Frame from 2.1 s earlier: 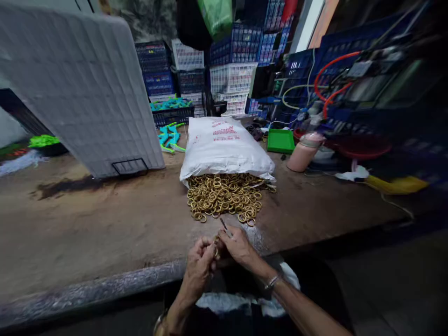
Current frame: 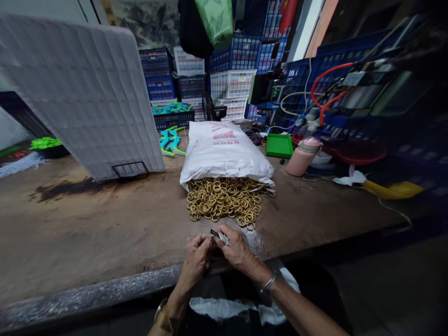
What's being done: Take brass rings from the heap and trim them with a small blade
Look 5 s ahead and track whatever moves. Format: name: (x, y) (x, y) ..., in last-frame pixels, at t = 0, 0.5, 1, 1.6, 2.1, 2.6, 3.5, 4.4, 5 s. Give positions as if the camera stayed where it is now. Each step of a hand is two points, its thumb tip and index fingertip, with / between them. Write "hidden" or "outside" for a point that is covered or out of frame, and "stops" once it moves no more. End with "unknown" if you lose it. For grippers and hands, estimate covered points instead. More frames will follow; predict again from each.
small blade with white handle: (220, 236) (224, 230) (221, 234) (213, 240) (215, 227) (218, 233) (218, 232) (220, 230) (251, 218)
bunch of brass rings: hidden hidden hidden hidden (201, 256) (200, 261) (199, 270) (205, 273) (226, 305)
brass ring: (212, 240) (214, 238) (212, 236) (210, 244) (207, 238) (206, 242) (206, 245) (212, 248) (233, 287)
left hand: (211, 236)/(212, 242) (215, 236)/(214, 245) (211, 234)/(210, 241) (209, 237)/(208, 244) (203, 236)/(206, 244) (202, 240)/(199, 241) (207, 243)/(206, 249) (212, 251)/(213, 256) (232, 286)/(230, 295)
right hand: (215, 237)/(216, 239) (215, 231)/(218, 239) (222, 237)/(219, 240) (225, 247)/(218, 239) (210, 234)/(210, 246) (210, 236)/(212, 243) (209, 237)/(209, 241) (211, 234)/(211, 245) (246, 220)/(241, 215)

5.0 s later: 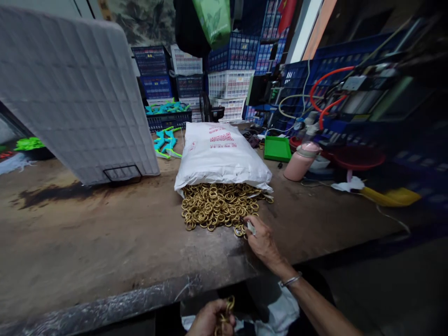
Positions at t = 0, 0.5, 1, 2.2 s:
small blade with white handle: (250, 227) (243, 214) (241, 199) (229, 178)
right hand: (245, 228)/(240, 223) (245, 217)/(244, 211) (247, 206)/(239, 194) (232, 182)/(227, 181)

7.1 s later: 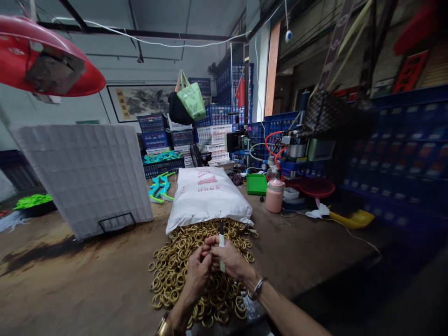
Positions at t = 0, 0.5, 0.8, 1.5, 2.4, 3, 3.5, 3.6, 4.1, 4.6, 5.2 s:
small blade with white handle: (222, 243) (244, 244) (283, 297) (255, 293) (246, 325) (244, 328) outside outside (252, 324) (237, 310) (246, 322)
brass ring: hidden hidden hidden hidden (233, 326) (232, 333) (231, 334) (231, 333) outside outside hidden
left hand: (214, 251)/(214, 251) (199, 247)/(200, 242) (198, 261)/(198, 253) outside (232, 327)/(232, 333) outside outside outside outside outside (226, 323)/(226, 333)
right hand: (210, 251)/(208, 243) (234, 252)/(229, 245) (272, 296)/(266, 293) (256, 295)/(253, 289) (237, 327)/(239, 329) (232, 327)/outside outside outside outside/(251, 327) (249, 320)/(240, 305) (233, 320)/outside

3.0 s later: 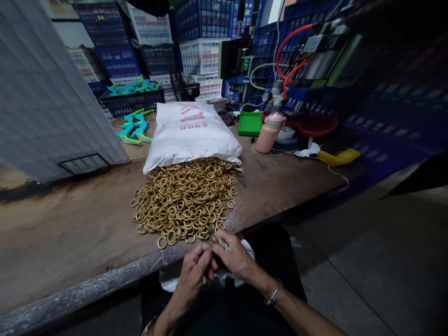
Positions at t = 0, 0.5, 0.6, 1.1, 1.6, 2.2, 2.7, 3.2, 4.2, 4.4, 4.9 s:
small blade with white handle: (221, 242) (215, 253) (215, 254) (228, 237) (216, 228) (224, 239) (219, 239) (220, 242) (213, 255) (218, 249) (222, 232)
brass ring: (211, 245) (210, 247) (210, 247) (217, 268) (209, 267) hidden hidden hidden hidden hidden hidden
brass ring: hidden hidden hidden hidden hidden (208, 244) (207, 247) (208, 250) (207, 251) (209, 258) hidden
left hand: (211, 249)/(214, 262) (210, 250)/(211, 257) (210, 250)/(210, 257) (216, 265)/(216, 275) (210, 255)/(215, 261) (206, 242)/(206, 246) (208, 247)/(206, 257) (206, 252)/(209, 258) (206, 257)/(205, 267) (209, 265)/(210, 276) (211, 259)/(212, 260)
right hand: (211, 242)/(216, 248) (224, 259)/(216, 257) (225, 259)/(216, 256) (234, 244)/(227, 238) (227, 234)/(220, 225) (212, 240)/(216, 248) (208, 240)/(214, 249) (210, 240)/(212, 251) (224, 263)/(214, 259) (226, 257)/(218, 254) (225, 235)/(223, 228)

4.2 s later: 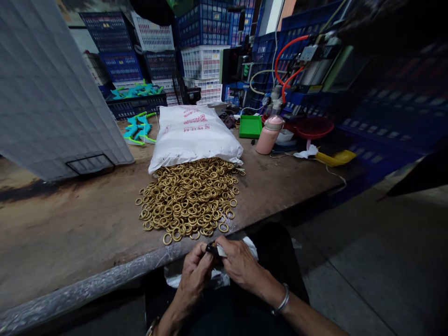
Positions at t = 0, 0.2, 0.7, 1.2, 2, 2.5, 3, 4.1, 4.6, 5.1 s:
small blade with white handle: (217, 250) (222, 245) (226, 229) (226, 230) (226, 235) (226, 240) (221, 248) (234, 220) (226, 236) (222, 237)
brass ring: hidden hidden hidden (218, 235) (214, 243) (214, 242) (214, 244) hidden hidden hidden
bunch of brass rings: hidden hidden (207, 278) hidden hidden hidden hidden (212, 260) hidden hidden
left hand: (211, 251)/(210, 261) (215, 258)/(216, 268) (216, 253)/(217, 255) (215, 242)/(215, 245) (216, 245)/(217, 253) (213, 242)/(215, 254) (213, 246)/(212, 256) (216, 238)/(218, 241) (212, 240)/(214, 245) (211, 243)/(213, 253)
right hand: (228, 258)/(218, 254) (230, 253)/(222, 250) (228, 232)/(227, 226) (226, 232)/(225, 234) (215, 238)/(219, 246) (223, 241)/(222, 248) (230, 255)/(221, 251) (237, 222)/(232, 219) (219, 235)/(218, 240) (213, 236)/(216, 246)

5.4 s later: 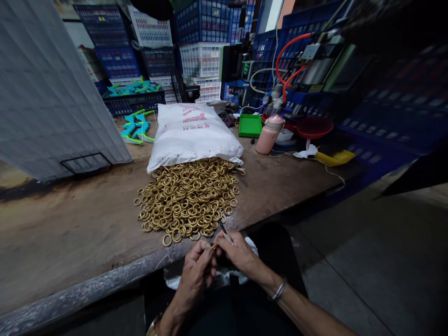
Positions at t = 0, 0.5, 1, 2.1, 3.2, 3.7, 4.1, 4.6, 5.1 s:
small blade with white handle: (226, 234) (218, 249) (238, 212) (227, 236) (220, 248) (234, 207) (236, 212) (225, 230) (225, 232)
brass ring: hidden hidden hidden hidden hidden hidden (228, 216) (214, 237) (215, 242)
bunch of brass rings: hidden hidden (212, 280) hidden hidden (209, 272) (212, 263) hidden hidden
left hand: (213, 246)/(212, 254) (211, 248)/(210, 256) (218, 255)/(223, 270) (211, 244)/(213, 249) (217, 248)/(214, 259) (214, 247)/(218, 257) (216, 241)/(218, 248) (213, 237)/(213, 247) (214, 242)/(218, 250)
right hand: (218, 238)/(216, 248) (224, 255)/(217, 255) (241, 217)/(237, 215) (217, 242)/(219, 243) (230, 253)/(222, 250) (235, 211)/(233, 208) (232, 214)/(231, 214) (216, 232)/(219, 238) (218, 232)/(218, 240)

